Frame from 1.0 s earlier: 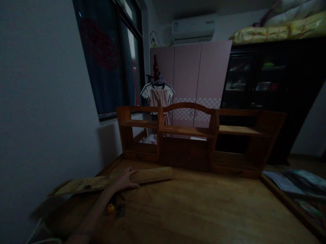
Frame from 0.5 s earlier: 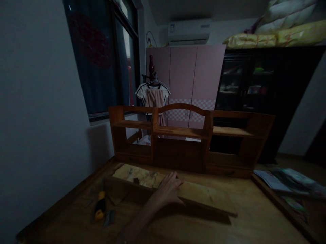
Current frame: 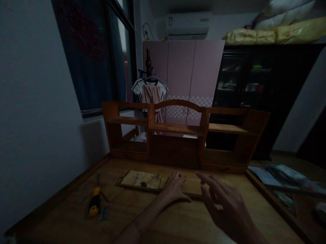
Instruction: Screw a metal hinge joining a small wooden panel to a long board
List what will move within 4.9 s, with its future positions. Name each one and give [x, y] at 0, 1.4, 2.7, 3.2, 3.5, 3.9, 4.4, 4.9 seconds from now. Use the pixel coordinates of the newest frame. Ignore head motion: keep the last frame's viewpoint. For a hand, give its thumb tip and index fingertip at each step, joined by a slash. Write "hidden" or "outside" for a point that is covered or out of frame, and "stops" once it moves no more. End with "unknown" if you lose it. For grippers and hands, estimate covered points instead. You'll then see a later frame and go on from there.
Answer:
small wooden panel: [109, 190] [110, 189] [182, 210] stops
metal hinge: [103, 214] hidden [100, 214] [134, 199] [154, 191] [180, 180] [179, 180] [178, 185]
left hand: [193, 203]/[188, 180] [125, 200]/[122, 182] [104, 211]/[107, 206] unknown
right hand: [205, 195]/[197, 179] [186, 193]/[186, 178] [196, 183]/[194, 177] [195, 183]/[192, 179] [194, 184]/[192, 179] [188, 184]/[185, 177] [184, 186]/[181, 180] [185, 187]/[181, 185]

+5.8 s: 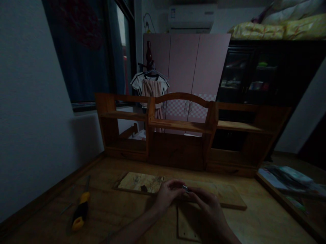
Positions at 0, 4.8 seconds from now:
metal hinge: [186, 190] [187, 198]
left hand: [186, 190]/[184, 184] [188, 198]/[185, 191]

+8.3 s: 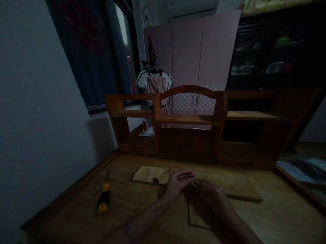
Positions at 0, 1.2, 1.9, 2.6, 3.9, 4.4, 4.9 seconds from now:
small wooden panel: [199, 212] [199, 212] [199, 212] [199, 212] [188, 223] [190, 231] [193, 241]
metal hinge: [195, 184] [195, 180] [195, 182] [196, 180] [207, 175] [203, 181] [198, 186]
left hand: [194, 180]/[192, 173] [194, 180]/[193, 172] [194, 179]/[192, 174] [196, 183]/[192, 173] [177, 219]/[182, 210] unknown
right hand: [199, 187]/[192, 182] [199, 181]/[196, 180] [198, 185]/[192, 181] [201, 182]/[199, 180] [213, 176]/[211, 172] [208, 178]/[206, 175] [203, 183]/[202, 182]

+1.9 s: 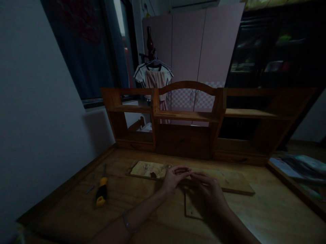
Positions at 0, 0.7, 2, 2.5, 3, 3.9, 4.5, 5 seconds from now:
small wooden panel: [195, 205] [195, 205] [184, 214] [186, 221] [189, 230] [198, 204] stops
metal hinge: [192, 176] [193, 175] [204, 170] [200, 175] [195, 180] [191, 184] stops
left hand: [191, 174]/[189, 169] [193, 177]/[189, 169] [174, 211]/[178, 203] unknown
right hand: [195, 180]/[189, 176] [198, 176]/[196, 175] [209, 171]/[208, 167] [205, 173]/[203, 170] [200, 178]/[199, 177] [195, 179]/[193, 180] [196, 187]/[189, 183] [196, 187]/[189, 183]

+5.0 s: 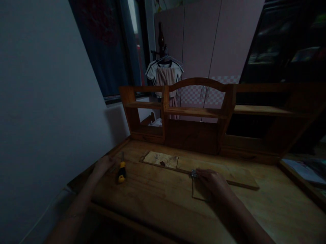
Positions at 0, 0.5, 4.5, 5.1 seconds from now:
yellow and black screwdriver: [122, 171] [122, 171] [167, 127] [206, 143]
right hand: [200, 176]/[194, 173] [200, 176]/[194, 172] [171, 122]/[175, 130] [202, 132]/[209, 135]

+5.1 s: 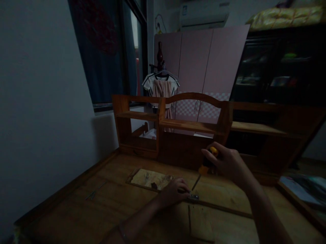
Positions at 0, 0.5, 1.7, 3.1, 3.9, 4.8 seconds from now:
yellow and black screwdriver: [207, 165] [201, 166] [199, 169] stops
right hand: [202, 152]/[209, 155] [196, 154]/[205, 158] [198, 164]/[192, 156] [194, 158]/[191, 147] [196, 160]/[195, 147] [197, 160]/[193, 147]

